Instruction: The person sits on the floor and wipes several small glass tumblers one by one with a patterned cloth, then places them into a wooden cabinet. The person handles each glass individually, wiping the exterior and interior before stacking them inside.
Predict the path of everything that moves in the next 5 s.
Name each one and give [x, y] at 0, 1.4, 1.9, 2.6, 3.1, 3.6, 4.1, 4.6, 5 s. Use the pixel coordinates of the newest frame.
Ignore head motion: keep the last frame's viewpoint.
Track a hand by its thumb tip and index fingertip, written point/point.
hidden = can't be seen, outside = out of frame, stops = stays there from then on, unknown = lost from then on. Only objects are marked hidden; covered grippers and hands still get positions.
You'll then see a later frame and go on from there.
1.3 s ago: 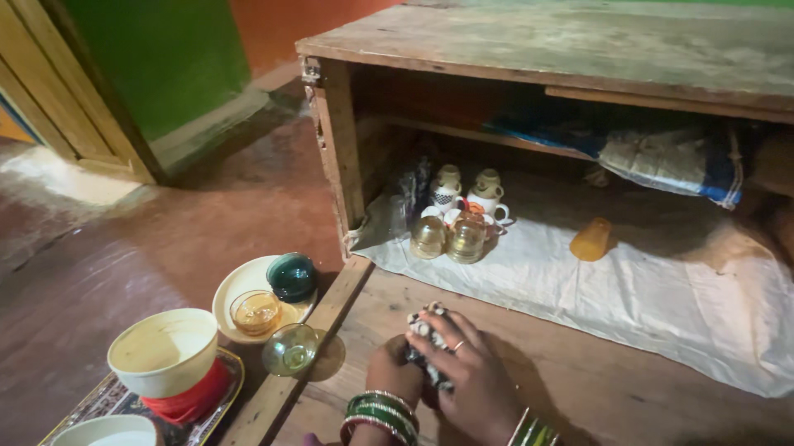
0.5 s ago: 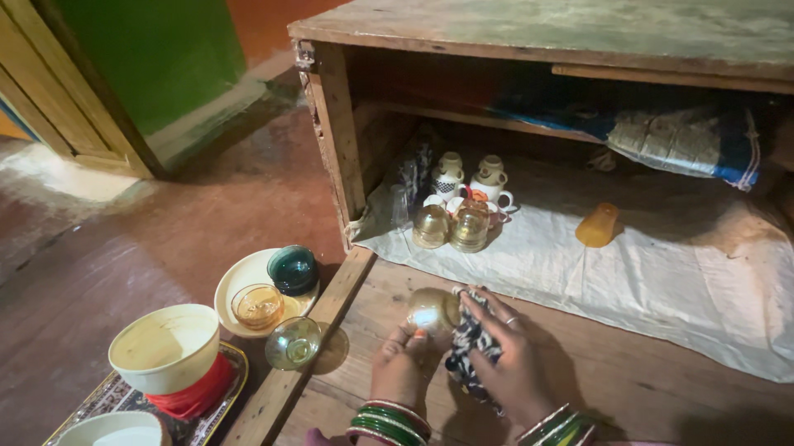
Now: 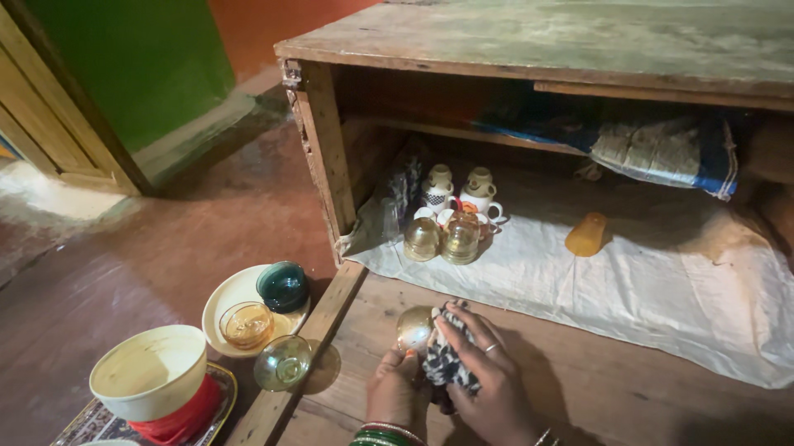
black and white patterned cloth: [449, 356] [449, 377] [441, 366] [446, 396] [432, 380] [446, 384] [453, 373] [433, 349] [443, 348]
left hand: [414, 354]/[422, 338] [435, 330]/[427, 313] [429, 332]/[416, 303] [435, 336]/[414, 305] [431, 332]/[415, 301] [419, 323]/[399, 299] [378, 306]/[386, 308] [396, 318]/[401, 328] [401, 317]/[415, 333]
right hand: [457, 378]/[441, 322] [459, 396]/[449, 365] [462, 384]/[440, 340] [447, 396]/[436, 341] [452, 396]/[448, 371] [449, 388]/[434, 341] [453, 370]/[442, 328] [436, 378]/[430, 318] [450, 368]/[444, 314]

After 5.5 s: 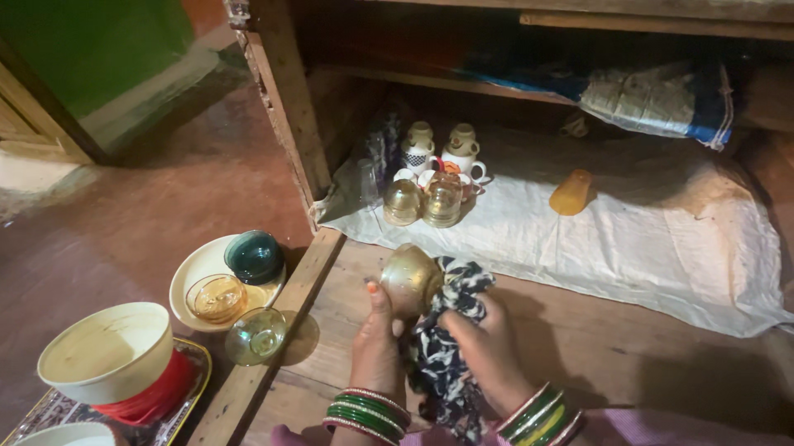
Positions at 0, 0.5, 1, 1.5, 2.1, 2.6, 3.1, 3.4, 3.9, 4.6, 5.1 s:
small amber glass cup: [409, 279] [411, 277] [416, 276] [422, 275] [449, 284] [410, 306] [413, 294] [414, 293] [413, 301] [397, 290] [400, 296]
black and white patterned cloth: [448, 343] [446, 337] [437, 315] [446, 350] [478, 343] [469, 324] [444, 351] [430, 352] [444, 336] [443, 345] [431, 312]
left hand: [370, 286]/[415, 302] [369, 290]/[405, 282] [401, 299]/[413, 314] [401, 290]/[420, 307] [440, 302]/[434, 318] [404, 290]/[381, 291] [417, 295]/[412, 274] [411, 295]/[413, 280] [408, 293]/[416, 287] [408, 303]/[392, 268] [396, 293]/[405, 294]
right hand: [442, 314]/[446, 312] [435, 319]/[439, 306] [436, 317]/[437, 260] [449, 314]/[439, 320] [485, 294]/[464, 298] [461, 308]/[459, 287] [439, 337]/[429, 296] [433, 356]/[420, 298] [452, 345]/[426, 305] [435, 334]/[424, 298] [434, 350]/[409, 313]

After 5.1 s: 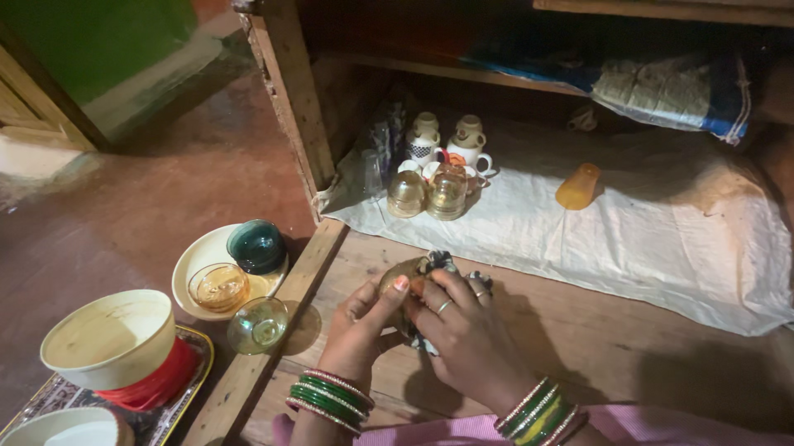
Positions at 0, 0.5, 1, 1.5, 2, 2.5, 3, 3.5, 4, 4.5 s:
small amber glass cup: [403, 287] [385, 285] [386, 278] [391, 294] [395, 294] [398, 263] [401, 227] [405, 189] [402, 176] [406, 180]
black and white patterned cloth: [434, 304] [432, 368] [424, 348] [426, 362] [423, 351] [423, 351] [423, 351] hidden hidden hidden
left hand: [399, 284]/[408, 285] [393, 285]/[381, 265] [399, 288]/[367, 258] [415, 307]/[369, 266] [427, 306]/[379, 267] [411, 272]/[367, 249] [398, 237]/[369, 220] [398, 202]/[379, 174] [409, 191]/[386, 164] [421, 200]/[386, 170]
right hand: [436, 343]/[411, 305] [423, 354]/[410, 322] [439, 347]/[433, 306] [406, 339]/[418, 263] [408, 327]/[419, 263] [395, 285]/[412, 232] [400, 248]/[418, 202] [403, 209]/[418, 169] [401, 189]/[410, 169] [409, 196]/[413, 176]

